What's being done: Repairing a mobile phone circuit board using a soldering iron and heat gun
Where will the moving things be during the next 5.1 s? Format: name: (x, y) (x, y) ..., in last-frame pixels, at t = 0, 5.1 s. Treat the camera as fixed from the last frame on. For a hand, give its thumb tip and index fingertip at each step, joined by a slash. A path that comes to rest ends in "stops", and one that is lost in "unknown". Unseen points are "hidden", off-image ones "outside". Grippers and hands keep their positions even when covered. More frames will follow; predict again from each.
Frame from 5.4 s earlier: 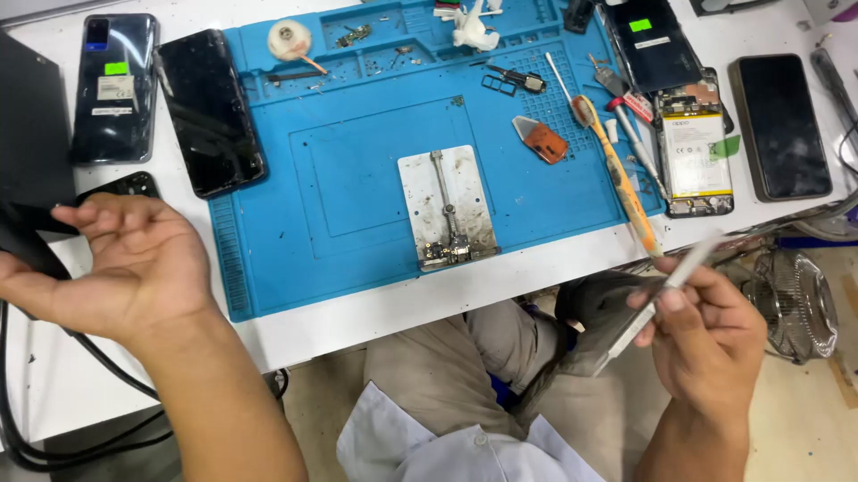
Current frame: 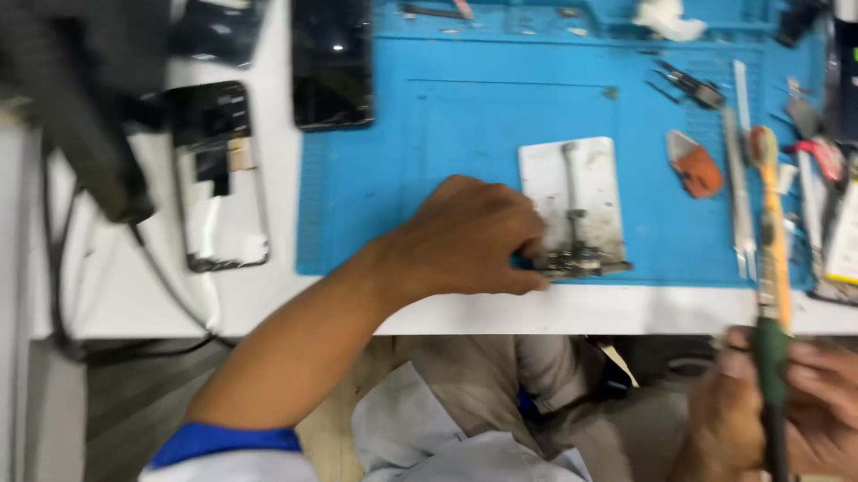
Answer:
left hand: (535, 281)/(497, 263) (548, 224)/(508, 236)

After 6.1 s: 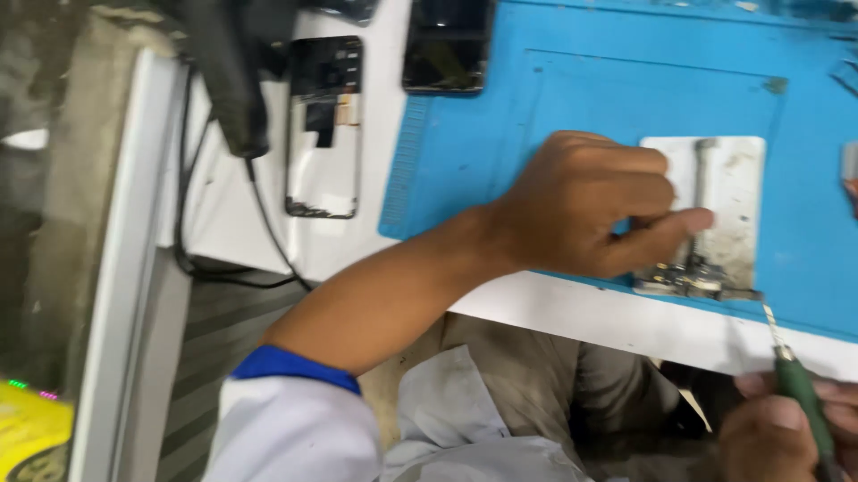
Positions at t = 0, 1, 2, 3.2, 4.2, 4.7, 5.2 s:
green and black soldering iron: (804, 408) (738, 409) (746, 408) (743, 409) (771, 416) (773, 416) (779, 417)
left hand: (700, 219)/(618, 232) (687, 224)/(608, 238) (658, 290)/(602, 271) (669, 290)/(622, 279) (670, 263)/(616, 268) stops
right hand: (787, 415)/(761, 400) (724, 390)/(749, 399) (730, 389)/(756, 405) (728, 381)/(752, 397) (751, 383)/(776, 403) (756, 383)/(778, 406) (764, 384)/(783, 410)

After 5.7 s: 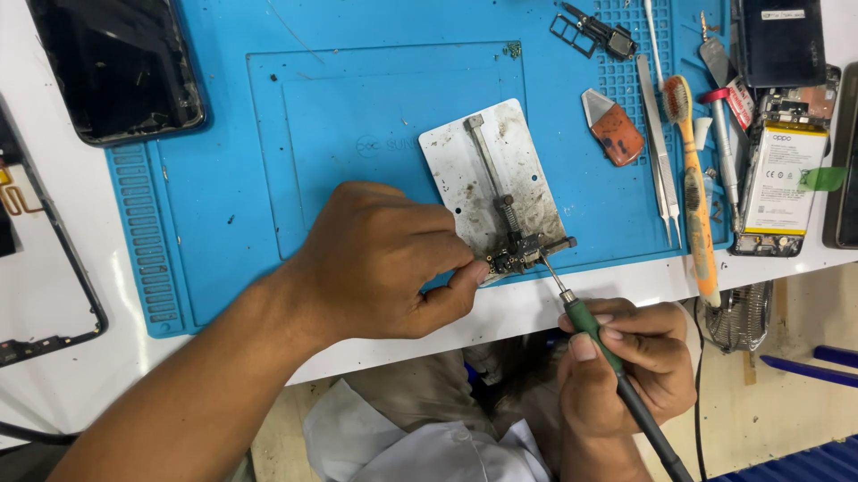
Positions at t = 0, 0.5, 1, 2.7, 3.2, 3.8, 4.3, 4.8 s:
green and black soldering iron: (611, 364) (614, 367) (664, 383) (690, 385) (665, 379) stops
metal PCB holder with small circuit board: (493, 190) (500, 195) (513, 202) stops
flux syringe with green tip: hidden hidden hidden hidden (538, 124) (537, 165) (530, 195) (512, 182)
left hand: (480, 257)/(441, 279) (477, 259)/(453, 282) outside unknown
right hand: (590, 333)/(607, 348) (587, 338)/(608, 354) (633, 333)/(651, 346) (657, 340)/(664, 345) (639, 323)/(654, 332) (636, 319)/(654, 329) (645, 323)/(659, 329) (643, 325)/(660, 331)

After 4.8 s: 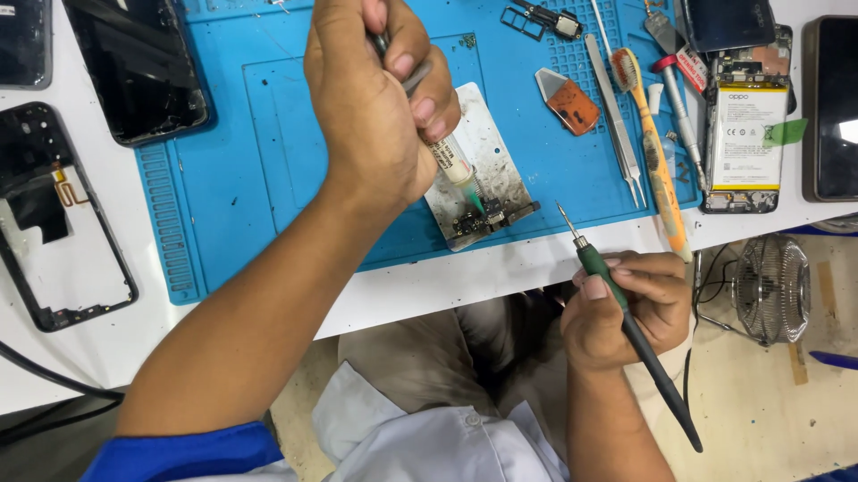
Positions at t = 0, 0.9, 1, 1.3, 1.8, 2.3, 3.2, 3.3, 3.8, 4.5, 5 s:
flux syringe with green tip: (440, 138) (453, 152) (453, 153) (452, 153) (447, 145) (451, 150) (453, 152) (454, 152) (458, 156) (453, 156) (450, 156)
left hand: outside/(375, 45) (385, 14)/(406, 83) (386, 15)/(407, 86) (391, 16)/(407, 84) (387, 12)/(418, 65) (372, 12)/(403, 72) (383, 17)/(408, 85) (388, 19)/(408, 86) (377, 20)/(415, 93) (393, 26)/(404, 84) (391, 23)/(405, 85)

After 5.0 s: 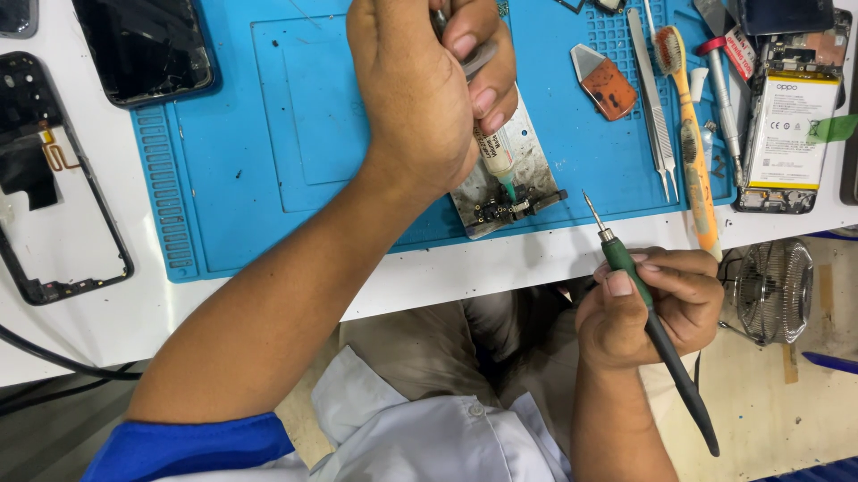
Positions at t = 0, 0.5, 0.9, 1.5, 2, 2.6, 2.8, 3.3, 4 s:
flux syringe with green tip: (488, 137) (488, 138) (491, 145) (495, 149) (492, 143) (509, 146) (511, 151) (512, 157) (553, 145)
left hand: outside/(443, 52) outside/(443, 55) outside/(453, 61) outside/(455, 65) outside/(450, 62) outside/(455, 61) outside/(459, 71) outside/(464, 71) outside/(473, 27)

